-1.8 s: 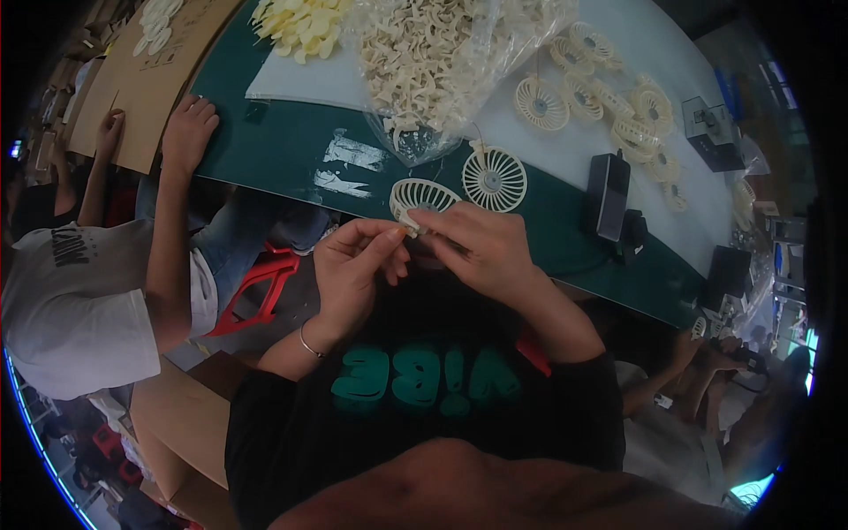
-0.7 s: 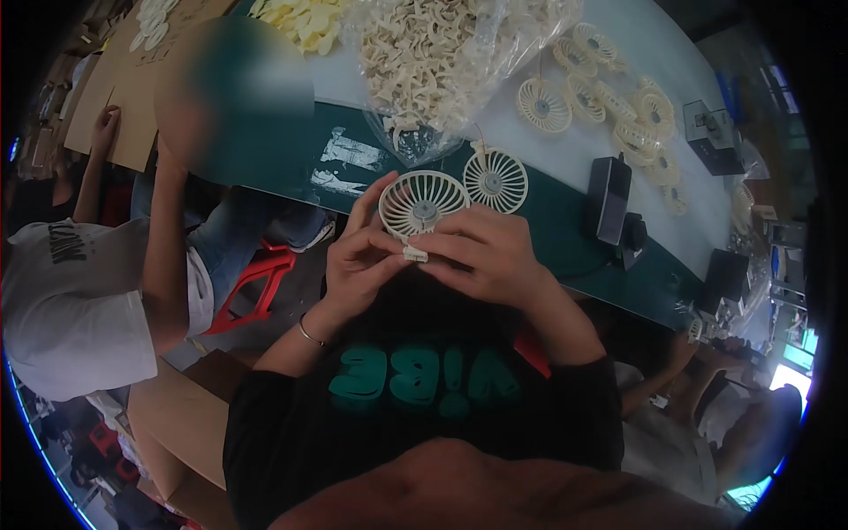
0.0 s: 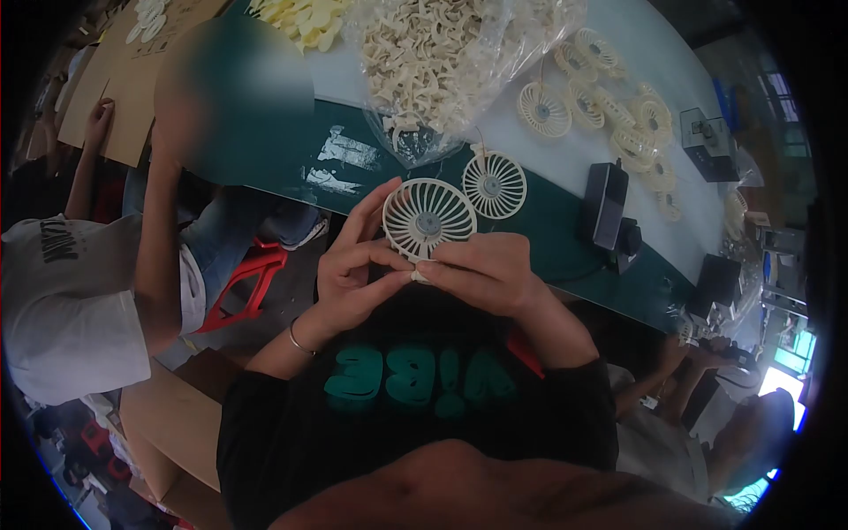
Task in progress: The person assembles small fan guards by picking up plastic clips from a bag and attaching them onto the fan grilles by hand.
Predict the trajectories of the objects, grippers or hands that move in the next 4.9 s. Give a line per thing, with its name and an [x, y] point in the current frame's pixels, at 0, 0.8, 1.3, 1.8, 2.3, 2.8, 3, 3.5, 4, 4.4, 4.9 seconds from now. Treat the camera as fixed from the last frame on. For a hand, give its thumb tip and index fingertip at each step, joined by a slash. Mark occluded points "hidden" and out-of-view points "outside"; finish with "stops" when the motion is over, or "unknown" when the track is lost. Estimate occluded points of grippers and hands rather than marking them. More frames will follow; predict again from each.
cream round fan grille: [429, 221] [279, 95] [269, 78] [269, 78] hidden hidden hidden hidden hidden hidden hidden
cream round fan grille: [493, 185] [497, 179] [500, 195] [507, 201] [488, 212] [411, 236] [381, 229] [361, 214] [368, 209] stops
small cream plastic clip: [420, 274] [279, 131] [260, 112] hidden hidden hidden hidden hidden hidden hidden hidden
small cream plastic clip: hidden hidden hidden hidden hidden hidden hidden hidden hidden [427, 158] [445, 160]
left hand: [410, 278]/[413, 270] [268, 111]/[253, 100] [440, 205]/[457, 170] [432, 235]/[439, 232] [423, 256]/[435, 236] [405, 276]/[409, 229] [386, 267]/[360, 245] [370, 251]/[343, 232] [375, 246]/[347, 229] stops
right hand: [430, 281]/[425, 270] [452, 208]/[472, 190] [506, 255]/[495, 235] [518, 253]/[506, 237] [501, 260]/[498, 250] [448, 267]/[435, 262] [424, 251]/[399, 242] [421, 156]/[411, 145] [428, 160]/[421, 144] [433, 170]/[434, 157] [451, 175]/[460, 168]

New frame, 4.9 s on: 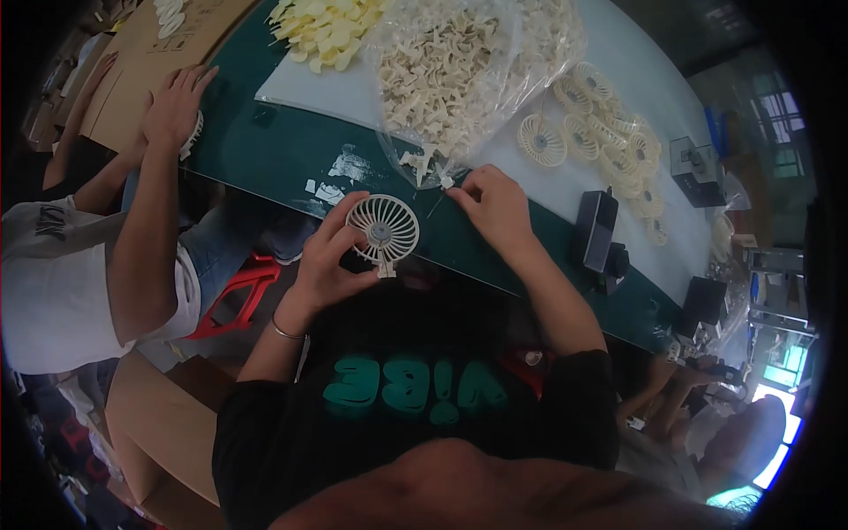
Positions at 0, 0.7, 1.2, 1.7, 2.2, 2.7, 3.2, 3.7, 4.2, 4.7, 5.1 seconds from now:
cream round fan grille: [382, 229] [387, 235] [406, 251] [412, 253] [414, 248] [421, 245] [430, 232] [253, 78] [195, 123] stops
cream round fan grille: [542, 140] [542, 140] [542, 140] [542, 140] [542, 140] [542, 140] [542, 140] [544, 135] [501, 216] [492, 232] [486, 235]
small cream plastic clip: [448, 184] [431, 240] [419, 298] [415, 300] [410, 299] [410, 291] [409, 277] hidden hidden hidden hidden
left hand: [379, 262]/[360, 244] [387, 271]/[367, 249] [403, 282]/[381, 264] [407, 286]/[385, 273] [412, 291]/[385, 272] [415, 288]/[386, 259] [420, 279]/[392, 249] [258, 101]/[246, 88] [472, 229]/[486, 192] [428, 248]/[432, 237] [420, 262]/[428, 259]
right hand: [453, 199]/[462, 192] [434, 233]/[429, 224] [423, 292]/[419, 284] [420, 295]/[418, 288] [418, 293]/[416, 286] [414, 300]/[408, 280] [415, 290]/[413, 269] [522, 158]/[536, 151] [518, 269]/[506, 248] [508, 279]/[509, 255] [494, 278]/[500, 250]

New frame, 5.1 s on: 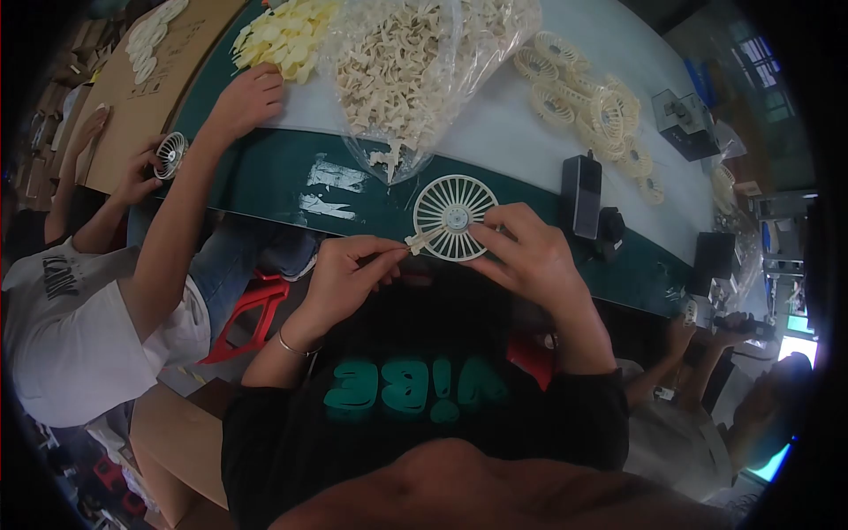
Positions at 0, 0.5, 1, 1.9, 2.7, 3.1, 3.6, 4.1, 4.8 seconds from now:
cream round fan grille: [456, 217] [417, 241] [385, 236] [377, 231] [352, 215] [350, 215] [349, 216] [361, 214] [371, 220]
small cream plastic clip: hidden hidden hidden hidden hidden [388, 158] [398, 145] [397, 249] [399, 268]
left hand: [396, 255]/[405, 251] [390, 291]/[396, 222] [375, 275]/[377, 241] [377, 277]/[369, 261] [355, 257]/[345, 244] [354, 255]/[344, 245] [355, 256]/[344, 246] [365, 253]/[355, 245] [369, 254]/[361, 248]
right hand: [473, 259]/[471, 230] [452, 277]/[454, 256] [429, 271]/[427, 250] [412, 274]/[407, 245] [394, 159]/[403, 150] [392, 158]/[398, 153] [409, 151]/[403, 147] [402, 247]/[394, 238] [402, 263]/[393, 255]

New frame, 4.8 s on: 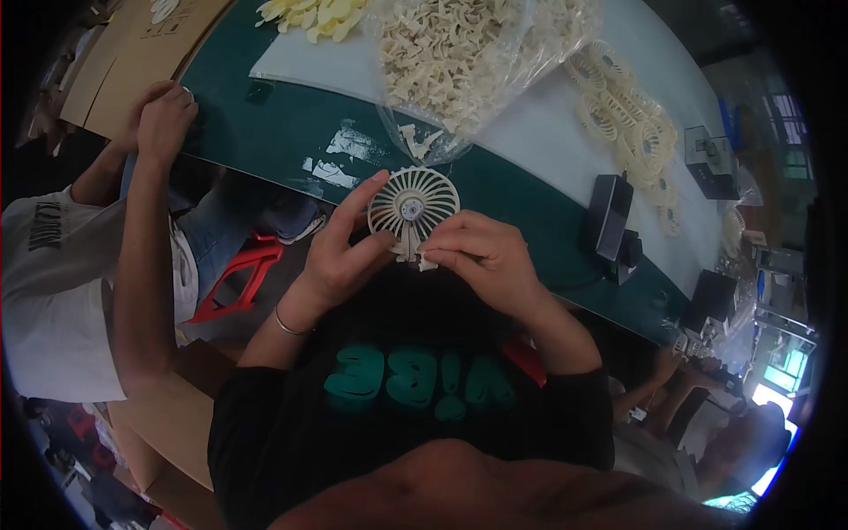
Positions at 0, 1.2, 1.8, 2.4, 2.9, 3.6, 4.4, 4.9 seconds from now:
cream round fan grille: [413, 209] [417, 211] [422, 217] [383, 139] [260, 36] [160, 122] stops
cream round fan grille: [599, 115] [599, 115] [599, 115] [599, 115] [586, 116] [455, 208] [466, 196] [447, 210]
small cream plastic clip: [427, 262] [405, 264] [406, 258] [365, 182] hidden hidden hidden hidden
left hand: [392, 240]/[387, 233] [400, 249]/[388, 239] [407, 256]/[396, 237] [360, 183]/[345, 164] [272, 85]/[257, 55] [425, 225]/[420, 189] [411, 242]/[419, 221] [407, 256]/[424, 243]
right hand: [431, 257]/[422, 248] [415, 267]/[413, 254] [414, 270]/[404, 249] [449, 210]/[445, 182] [572, 140]/[580, 136] [461, 273]/[447, 248] [480, 261]/[469, 237] [479, 258]/[467, 243]

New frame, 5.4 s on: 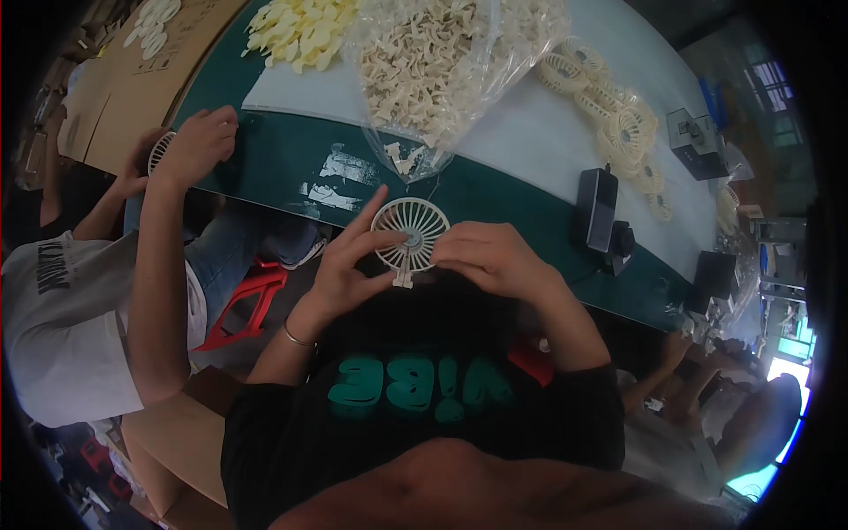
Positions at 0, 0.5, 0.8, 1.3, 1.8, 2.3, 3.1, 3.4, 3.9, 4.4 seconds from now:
cream round fan grille: [409, 235] [369, 218] [367, 215] [368, 217] [376, 227] [390, 235] [389, 237] [394, 236] [409, 245] [245, 87]
small cream plastic clip: hidden [399, 156] [403, 164] [411, 177] [408, 266] [414, 284] [398, 284] [397, 277] [400, 272] hidden
left hand: [397, 272]/[403, 231] [368, 257]/[356, 247] [368, 252]/[355, 244] [369, 252]/[356, 246] [377, 262]/[360, 253] [387, 269]/[370, 260] [396, 274]/[370, 266] [393, 271]/[375, 258] [402, 280]/[384, 258] [255, 109]/[242, 103]
right hand: [446, 263]/[433, 255] [402, 164]/[407, 153] [416, 161]/[424, 157] [418, 182]/[415, 165] [412, 263]/[404, 252] [415, 282]/[412, 271] [401, 282]/[398, 272] [406, 283]/[395, 267] [406, 280]/[403, 269] [554, 94]/[557, 78]

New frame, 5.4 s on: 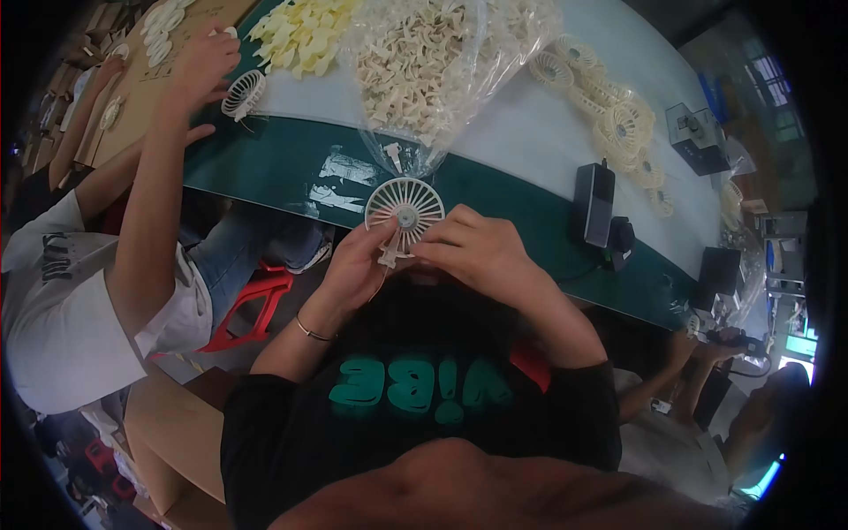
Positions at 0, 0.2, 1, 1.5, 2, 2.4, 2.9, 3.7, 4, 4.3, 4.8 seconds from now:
cream round fan grille: [404, 216] [416, 216] [429, 201] [422, 201] [425, 205] [418, 221] [409, 225] [403, 214] [422, 199] [420, 200] [409, 222]
left hand: [386, 219]/[407, 208] [414, 256]/[421, 237] [407, 258]/[419, 257] [395, 262]/[399, 271] [403, 266]/[405, 264] [400, 267]/[406, 260] [400, 266]/[414, 251] [405, 263]/[399, 225] [394, 267]/[400, 247] [394, 266]/[399, 249] [402, 272]/[400, 227]
right hand: [433, 267]/[418, 249] [438, 267]/[421, 254] [453, 257]/[432, 238] [447, 259]/[425, 238] [453, 251]/[431, 242] [443, 258]/[428, 248] [435, 266]/[422, 257] [430, 271]/[413, 251] [444, 260]/[429, 240] [442, 259]/[427, 238] [438, 264]/[424, 252]

